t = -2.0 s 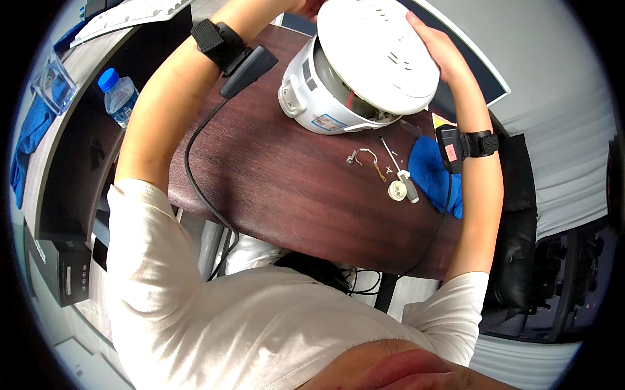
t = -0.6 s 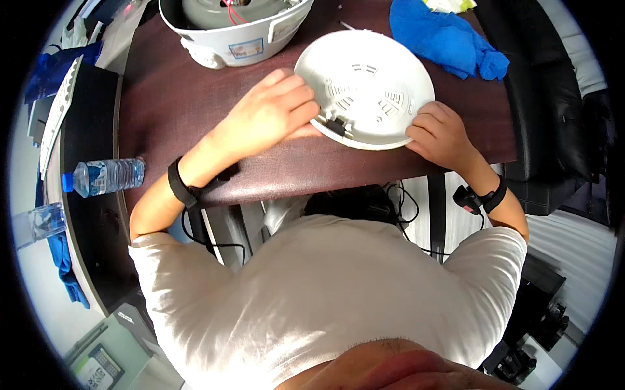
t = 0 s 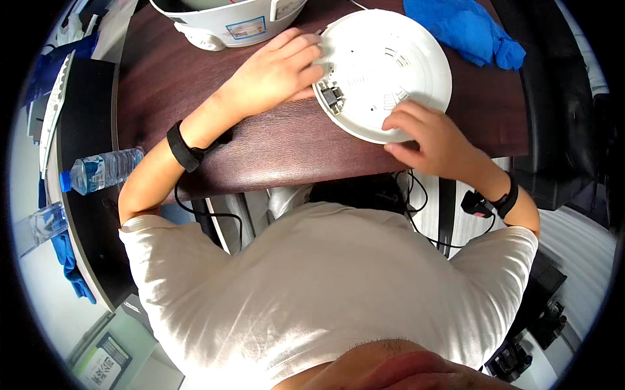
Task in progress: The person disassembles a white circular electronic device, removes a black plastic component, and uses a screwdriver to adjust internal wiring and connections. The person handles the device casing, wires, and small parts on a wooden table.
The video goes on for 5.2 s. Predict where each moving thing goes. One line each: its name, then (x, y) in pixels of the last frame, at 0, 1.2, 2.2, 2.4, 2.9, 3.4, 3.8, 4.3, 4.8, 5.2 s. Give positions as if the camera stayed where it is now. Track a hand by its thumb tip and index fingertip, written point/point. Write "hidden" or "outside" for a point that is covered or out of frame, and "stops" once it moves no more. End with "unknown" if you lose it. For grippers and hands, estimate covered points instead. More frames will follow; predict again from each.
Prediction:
white rice cooker body: (229, 18) outside outside outside outside (211, 4) (199, 34) (204, 35) (203, 20) (203, 20)
left hand: (311, 92)/(319, 68) (137, 9)/outside outside outside (170, 21)/outside (175, 22)/outside (178, 18)/outside (168, 17)/outside (235, 94)/(224, 75) (321, 107)/(310, 113)
right hand: (392, 148)/(391, 132) outside outside (403, 8)/(401, 9) (415, 43)/(417, 33) (437, 40)/(440, 38) (424, 17)/(427, 12) (285, 5)/(292, 9) (312, 6)/(318, 15) (296, 2)/(302, 10)

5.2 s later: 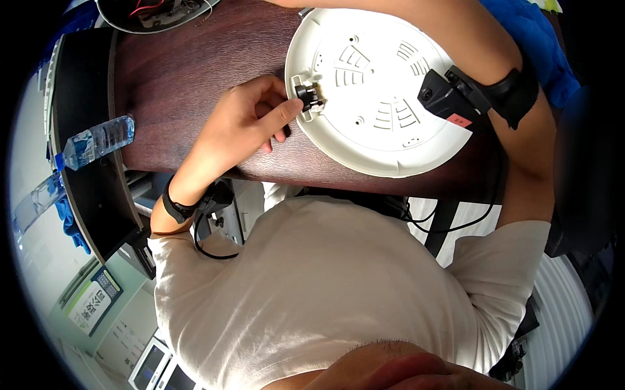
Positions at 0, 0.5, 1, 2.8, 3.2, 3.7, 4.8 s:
white round plastic base cover: (377, 93) (369, 79) (317, 68) (301, 115) (296, 95) (297, 86) (281, 82)
red wire with ring terminal: outside outside outside (180, 28) (190, 24) (195, 17) (195, 11)
left hand: (302, 105)/(293, 106) (284, 68)/(283, 73) (245, 46)/(243, 46) (226, 50)/(243, 49) (230, 53)/(245, 43) (232, 50)/(246, 39) (205, 51)/(212, 59)
right hand: outside outside (266, 15)/(272, 11) (218, 34)/(229, 28) (226, 29)/(239, 19) (232, 25)/(243, 20) (237, 20)/(247, 19)

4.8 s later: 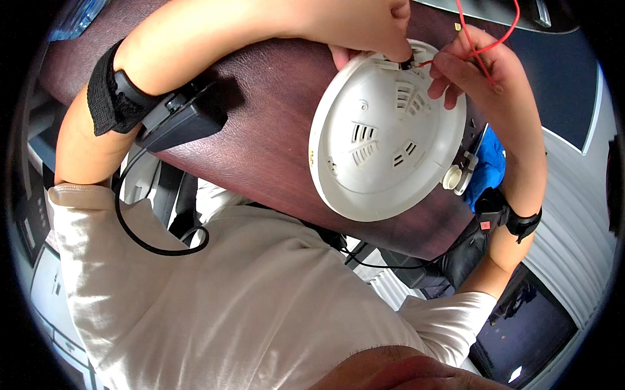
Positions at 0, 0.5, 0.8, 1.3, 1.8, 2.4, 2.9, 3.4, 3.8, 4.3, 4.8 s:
white round plastic base cover: (388, 132) (387, 134) (387, 135) (388, 130) (386, 132) (388, 131) (381, 120) (369, 105) (377, 109) (397, 122) (397, 122)
red wire with ring terminal: (466, 29) (469, 30) (467, 25) (465, 17) (465, 14) (453, 8) (472, 23) stops
left hand: (410, 54)/(388, 59) (396, 53)/(387, 47) (385, 59)/(385, 54) (399, 46)/(392, 48) (391, 41)/(386, 42) (385, 44)/(380, 45) (378, 37)/(375, 41) (356, 34)/(360, 27) (367, 17)/(368, 4) (395, 25)/(415, 11) (395, 24)/(419, 19)
right hand: (436, 60)/(435, 65) (435, 55)/(435, 63) (431, 58)/(436, 65) (432, 55)/(441, 68) (434, 56)/(440, 67) (423, 62)/(423, 59) (455, 101)/(459, 90) (479, 152)/(477, 150) (492, 118)/(488, 115) (542, 159)/(530, 150) (562, 193)/(549, 182)

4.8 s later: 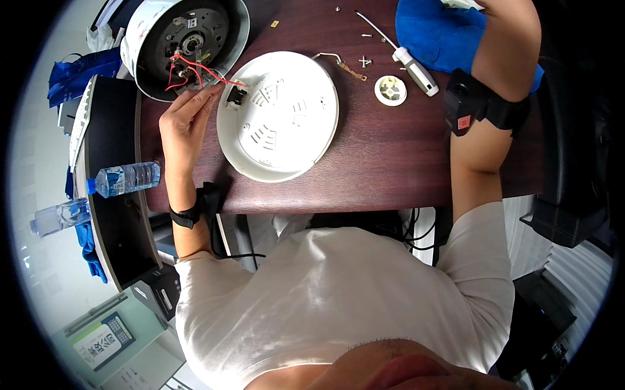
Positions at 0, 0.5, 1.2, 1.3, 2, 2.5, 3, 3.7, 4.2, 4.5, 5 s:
white round plastic base cover: (277, 117) (277, 117) (285, 116) (290, 111) (308, 100) (301, 97) (303, 97) (306, 95) (306, 96) (300, 103) (326, 109)
left hand: (213, 101)/(215, 86) (212, 109)/(202, 95) (233, 91)/(236, 92) (235, 88)/(238, 88) (247, 88)/(243, 74) (240, 87)/(243, 64) (242, 86)/(244, 64) (246, 87)/(244, 74) (246, 86)/(249, 83) (244, 87)/(246, 78) (251, 95)/(256, 73)
right hand: outside outside outside outside (394, 60)/(401, 61) (388, 100)/(389, 76) (385, 98)/(386, 76) (379, 92)/(374, 70) (380, 87)/(380, 70) (381, 71)/(377, 61) (375, 75)/(377, 76)

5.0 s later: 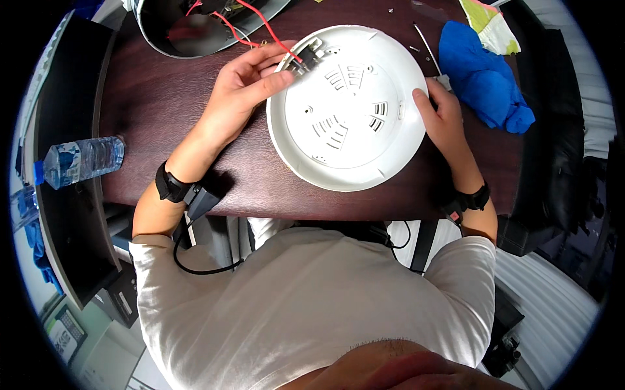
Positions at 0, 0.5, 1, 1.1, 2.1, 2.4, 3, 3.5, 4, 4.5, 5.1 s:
white round plastic base cover: (348, 108) (346, 105) (352, 103) (354, 103) (356, 101) (358, 98) (359, 119) (357, 113) (340, 94) (336, 91) (306, 81)
left hand: (290, 75)/(294, 49) (283, 67)/(288, 55) (289, 83)/(292, 50) (294, 91)/(296, 47) (291, 83)/(296, 43) (290, 86)/(294, 40) (294, 92)/(304, 48) (294, 79)/(305, 51) (279, 63)/(288, 48) (273, 75)/(278, 54) (234, 67)/(241, 46)
right hand: (414, 91)/(411, 90) (415, 90)/(409, 88) (422, 85)/(414, 80) (422, 85)/(415, 80) (430, 90)/(419, 77) (432, 100)/(423, 79) (435, 101)/(412, 96) (435, 80)/(416, 76) (436, 81)/(426, 70) (443, 79)/(439, 67) (444, 80)/(444, 68)

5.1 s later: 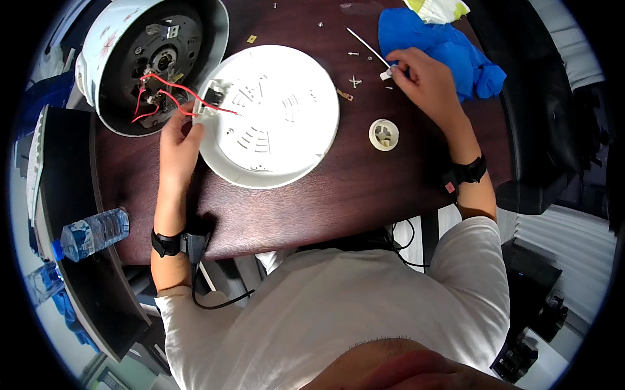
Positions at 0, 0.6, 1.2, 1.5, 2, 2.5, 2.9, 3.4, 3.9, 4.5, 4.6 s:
white round plastic base cover: (267, 117) (265, 121) (273, 116) (273, 120) (272, 127) (274, 125) (275, 125) (273, 128) (274, 127) (266, 148) (266, 148)
left hand: (199, 125)/(200, 103) (197, 127)/(195, 92) (214, 110)/(207, 85) (217, 110)/(209, 84) (217, 108)/(217, 85) (217, 106)/(220, 85) (219, 103)/(221, 84) (218, 107)/(220, 85) (215, 109)/(211, 83) (208, 121)/(212, 99) (208, 121)/(212, 99)
right hand: (395, 71)/(392, 59) (386, 66)/(381, 55) (343, 53)/(347, 49) (253, 73)/(251, 69) (247, 84)/(247, 77) (254, 79)/(254, 73) (249, 81)/(253, 76) (252, 79)/(255, 77) (357, 41)/(364, 41) (401, 90)/(401, 83) (401, 90)/(400, 84)

